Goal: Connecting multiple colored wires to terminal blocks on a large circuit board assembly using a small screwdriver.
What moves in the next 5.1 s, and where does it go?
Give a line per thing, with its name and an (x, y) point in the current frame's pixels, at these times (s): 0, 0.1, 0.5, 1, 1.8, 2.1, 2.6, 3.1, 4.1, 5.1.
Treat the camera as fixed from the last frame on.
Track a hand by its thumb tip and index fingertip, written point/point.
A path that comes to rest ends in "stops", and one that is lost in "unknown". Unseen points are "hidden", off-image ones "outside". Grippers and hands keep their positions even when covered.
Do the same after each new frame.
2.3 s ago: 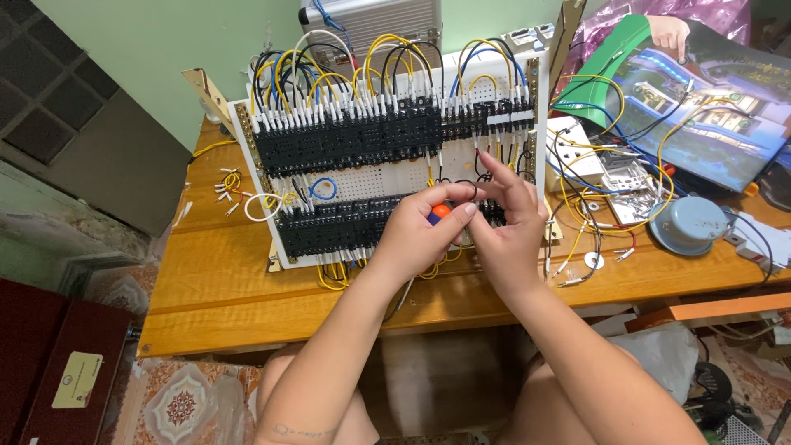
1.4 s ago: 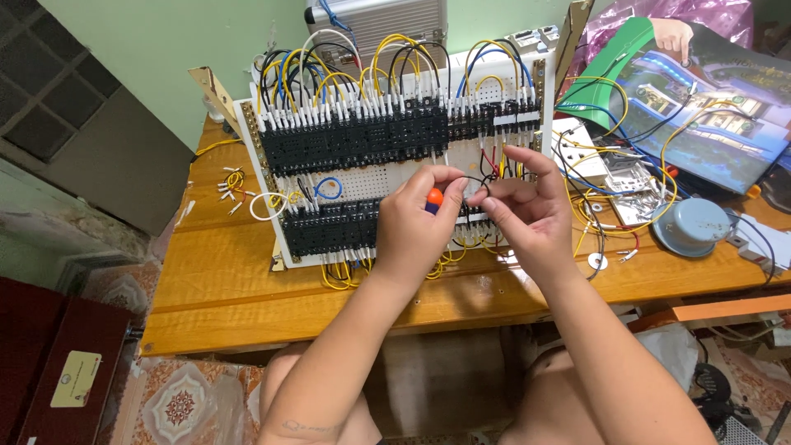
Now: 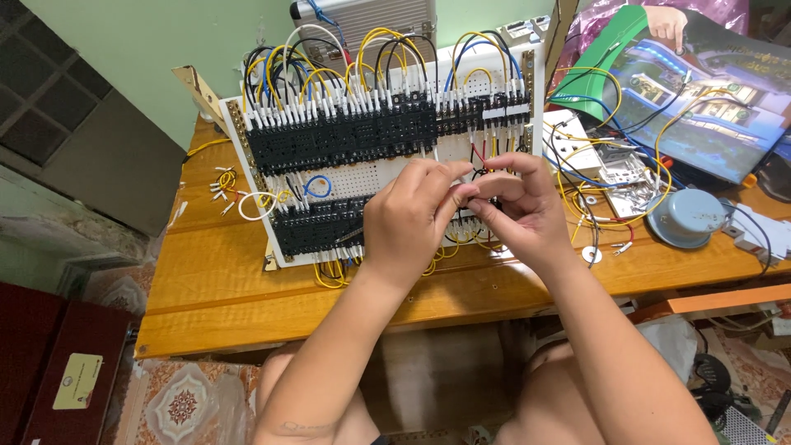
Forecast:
orange and blue screwdriver: (377, 224) (378, 223) (432, 212) (416, 207) (372, 225) (374, 224) (368, 218) (364, 214) hidden (372, 241)
short black wire with white ferrules: (472, 177) (473, 177) (474, 178) (451, 187) (478, 182) (475, 181) (474, 181) (467, 178) (469, 184) (469, 177)
left hand: (469, 181)/(465, 172) (470, 180)/(465, 170) (466, 192)/(475, 158) (428, 178)/(446, 167) (458, 181)/(474, 171) (464, 189)/(465, 180) (455, 193)/(451, 192) (454, 184)/(453, 189) (461, 172)/(458, 179) (451, 203)/(457, 190)
right hand: (468, 209)/(484, 165) (468, 209)/(485, 167) (477, 199)/(494, 159) (462, 199)/(481, 150) (470, 199)/(494, 147) (466, 201)/(491, 144) (472, 192)/(507, 134) (470, 184)/(501, 128) (465, 200)/(486, 166) (473, 186)/(501, 135)

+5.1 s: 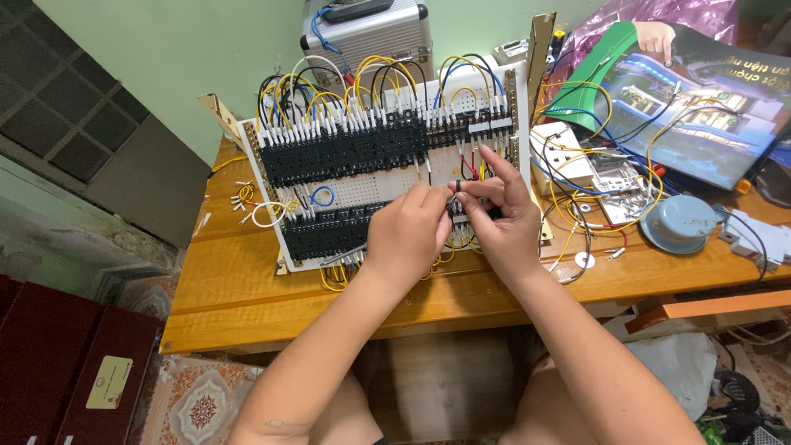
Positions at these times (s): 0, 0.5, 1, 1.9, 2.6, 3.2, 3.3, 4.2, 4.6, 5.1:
orange and blue screwdriver: (368, 246) (427, 221) (425, 222) (417, 213) (416, 213) (418, 215) (416, 211) (414, 201) (415, 202) (411, 214)
left hand: (441, 211)/(446, 199) (437, 211)/(447, 200) (447, 213)/(455, 204) (439, 197)/(450, 191) (442, 200)/(452, 193) (441, 210)/(450, 201) (440, 207)/(450, 197) (442, 192)/(449, 188) (443, 193)/(450, 188) (443, 182)/(449, 173)
right hand: (459, 195)/(482, 148) (457, 196)/(483, 151) (463, 202)/(481, 152) (457, 202)/(472, 168) (455, 201)/(471, 164) (456, 211)/(470, 167) (456, 206)/(474, 161) (523, 400)/(534, 385) (536, 425)/(563, 375) (447, 203)/(454, 190)

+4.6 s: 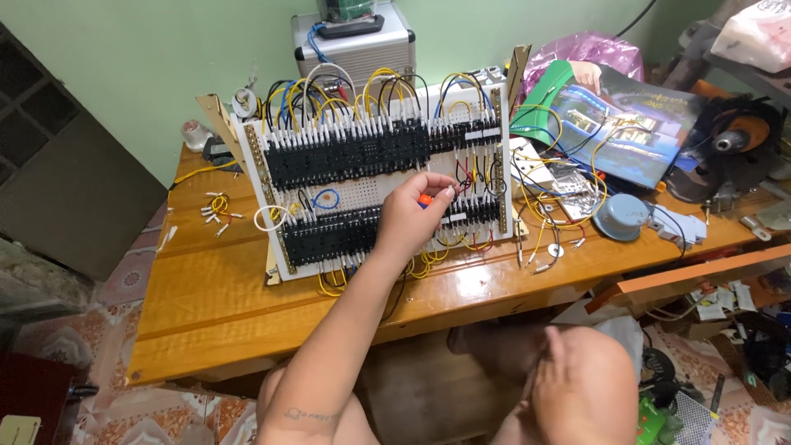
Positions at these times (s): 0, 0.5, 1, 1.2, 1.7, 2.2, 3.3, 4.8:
orange and blue screwdriver: (423, 201) (415, 214) (419, 209) (422, 201) (437, 182) (429, 177) (421, 185) (387, 201)
short black wire with white ferrules: (461, 187) (453, 191) (455, 185) (456, 179) (459, 177) (457, 183) (454, 191) (436, 192)
left hand: (450, 192)/(455, 188) (445, 184)/(449, 176) (450, 182)/(451, 174) (450, 187)/(449, 171) (457, 170)/(454, 177) (448, 167)/(450, 177) (446, 180)/(448, 185) (397, 205)/(403, 158)
right hand: (522, 410)/(539, 361) (450, 203)/(457, 190) (456, 190)/(456, 185) (460, 182)/(459, 181) (458, 183)/(457, 185) (458, 187)/(459, 184) (455, 195)/(457, 179) (446, 196)/(449, 180)

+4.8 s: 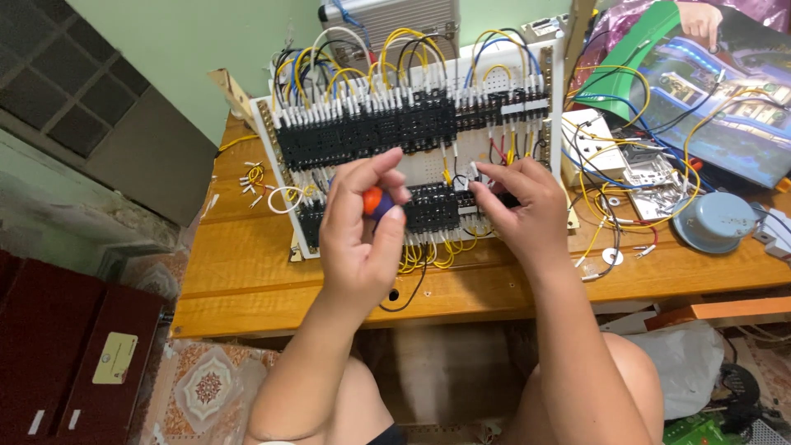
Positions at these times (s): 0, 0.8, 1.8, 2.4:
orange and blue screwdriver: (377, 204) (378, 259) (443, 247) (425, 244)
short black wire with white ferrules: (462, 180) (466, 181) (479, 190) (462, 185)
left hand: (390, 208)/(397, 155) (393, 260)/(396, 246) (488, 201)/(480, 178) (438, 214)/(469, 211)
right hand: (474, 185)/(479, 167) (474, 186)/(483, 169) (493, 207)/(516, 163) (484, 192)/(484, 186)

